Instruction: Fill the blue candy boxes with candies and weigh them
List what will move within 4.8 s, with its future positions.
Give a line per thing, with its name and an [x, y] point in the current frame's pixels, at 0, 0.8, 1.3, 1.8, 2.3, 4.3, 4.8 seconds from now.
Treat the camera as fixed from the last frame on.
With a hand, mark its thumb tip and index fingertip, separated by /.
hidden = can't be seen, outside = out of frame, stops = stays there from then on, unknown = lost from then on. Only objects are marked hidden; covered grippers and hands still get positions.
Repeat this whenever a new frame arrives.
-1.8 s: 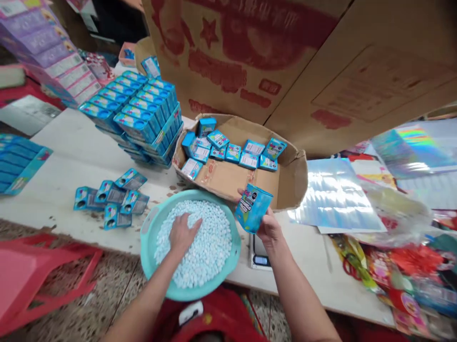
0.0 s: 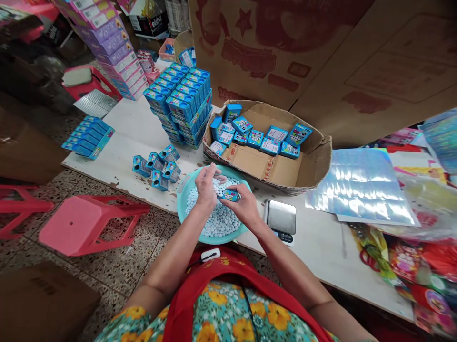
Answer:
blue candy box: [229, 196] [227, 193] [239, 192] [238, 195] [227, 198] [290, 218] [292, 218]
left hand: [214, 165]/[216, 174] [208, 162]/[214, 172] [225, 186]/[223, 182] [215, 180]/[213, 183] [213, 169]/[212, 175] [237, 144]/[231, 142] [241, 147]/[235, 138]
right hand: [222, 199]/[227, 191] [221, 195]/[225, 187] [236, 196]/[241, 187] [235, 197]/[238, 189] [225, 198]/[227, 189] [293, 213]/[301, 210] [315, 225]/[329, 224]

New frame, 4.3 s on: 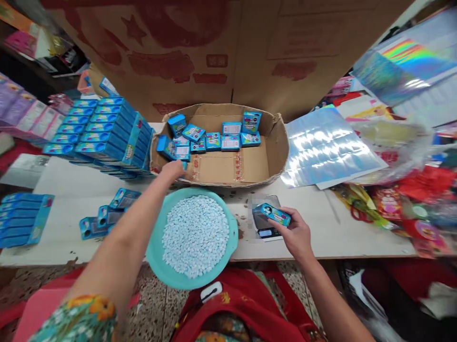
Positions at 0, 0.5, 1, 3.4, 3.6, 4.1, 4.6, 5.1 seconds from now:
blue candy box: [181, 166] [187, 169] [227, 237] [193, 246] [189, 245] [185, 245] [180, 239] [183, 232]
left hand: [188, 162]/[180, 163] [197, 161]/[185, 156] [207, 220]/[205, 206] [161, 220]/[169, 225] [158, 223]/[167, 227] [155, 223]/[165, 229] [150, 220]/[163, 226] [153, 218]/[166, 228]
right hand: [268, 218]/[276, 209] [294, 223]/[306, 215] [226, 243]/[222, 221] [191, 248]/[194, 234] [188, 248]/[189, 235] [183, 248]/[184, 234] [178, 245]/[179, 231] [182, 237]/[184, 223]

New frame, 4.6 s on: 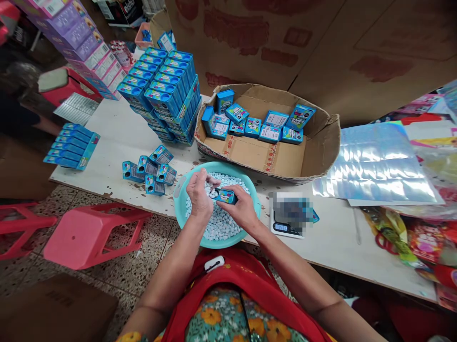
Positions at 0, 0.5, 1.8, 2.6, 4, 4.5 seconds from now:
blue candy box: [301, 212] [301, 212] [301, 212] [301, 212] [301, 212] [300, 194]
blue candy box: [224, 196] [225, 193] [239, 199] [233, 198] [278, 234] [314, 240]
left hand: [204, 170]/[211, 180] [206, 169]/[214, 182] [220, 174]/[218, 180] [216, 167]/[219, 178] [247, 188]/[245, 188] [307, 201]/[309, 191]
right hand: [216, 201]/[219, 191] [219, 197]/[224, 186] [236, 204]/[239, 193] [228, 201]/[232, 190] [285, 244]/[288, 228] [318, 240]/[323, 234]

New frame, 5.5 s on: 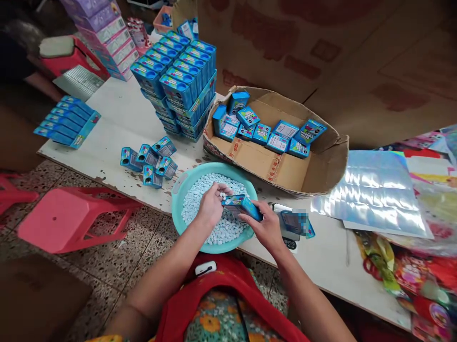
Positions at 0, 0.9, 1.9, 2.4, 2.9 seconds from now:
blue candy box: [241, 206] [180, 154] stops
blue candy box: [218, 117] [218, 117] [235, 184] [238, 228] [247, 226]
left hand: [217, 180]/[226, 187] [180, 152]/[174, 145] [236, 188]/[234, 168] [220, 198]/[213, 186] [230, 186]/[224, 188]
right hand: [241, 214]/[247, 203] [227, 129]/[234, 119] [258, 180]/[240, 179] [258, 233]/[248, 216] [260, 228]/[261, 218]

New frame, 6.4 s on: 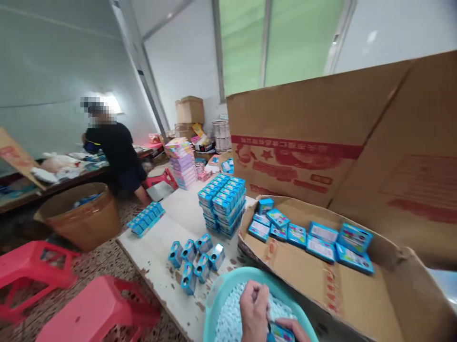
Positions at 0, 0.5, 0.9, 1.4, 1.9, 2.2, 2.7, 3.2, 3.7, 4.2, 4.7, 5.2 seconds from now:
blue candy box: hidden hidden hidden [306, 338] outside outside outside [289, 340] [288, 337] outside outside outside
left hand: [270, 286]/[269, 301] [181, 187]/[174, 184] [177, 171]/[171, 164] [272, 312]/[264, 298] [259, 302]/[257, 312] [255, 291]/[255, 300] [263, 286]/[260, 295] [267, 280]/[268, 296] [273, 281]/[270, 301] [285, 283]/[280, 298] [258, 286]/[251, 300] [258, 305]/[258, 314]

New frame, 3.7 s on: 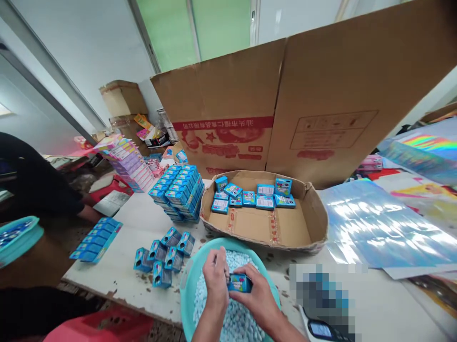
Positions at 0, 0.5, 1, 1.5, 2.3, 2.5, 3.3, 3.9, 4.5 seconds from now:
blue candy box: [325, 294] [325, 294] [325, 294] [325, 294] [325, 294] [334, 289] [245, 272] [250, 267] [241, 283]
blue candy box: [239, 283] [251, 284] [255, 294] outside [305, 336] [305, 336] hidden hidden hidden
left hand: [222, 248]/[223, 264] [230, 245]/[229, 258] [212, 258]/[210, 271] [222, 270]/[223, 277] [227, 265]/[227, 270] [226, 263]/[226, 269] [216, 240]/[225, 252] [208, 255]/[213, 263] [236, 290]/[240, 270]
right hand: [234, 291]/[233, 278] [237, 289]/[240, 275] [249, 302]/[253, 283] outside [347, 317]/[368, 311] [333, 293]/[345, 286] [240, 279]/[243, 263] [243, 275]/[249, 262] [238, 288]/[240, 271]

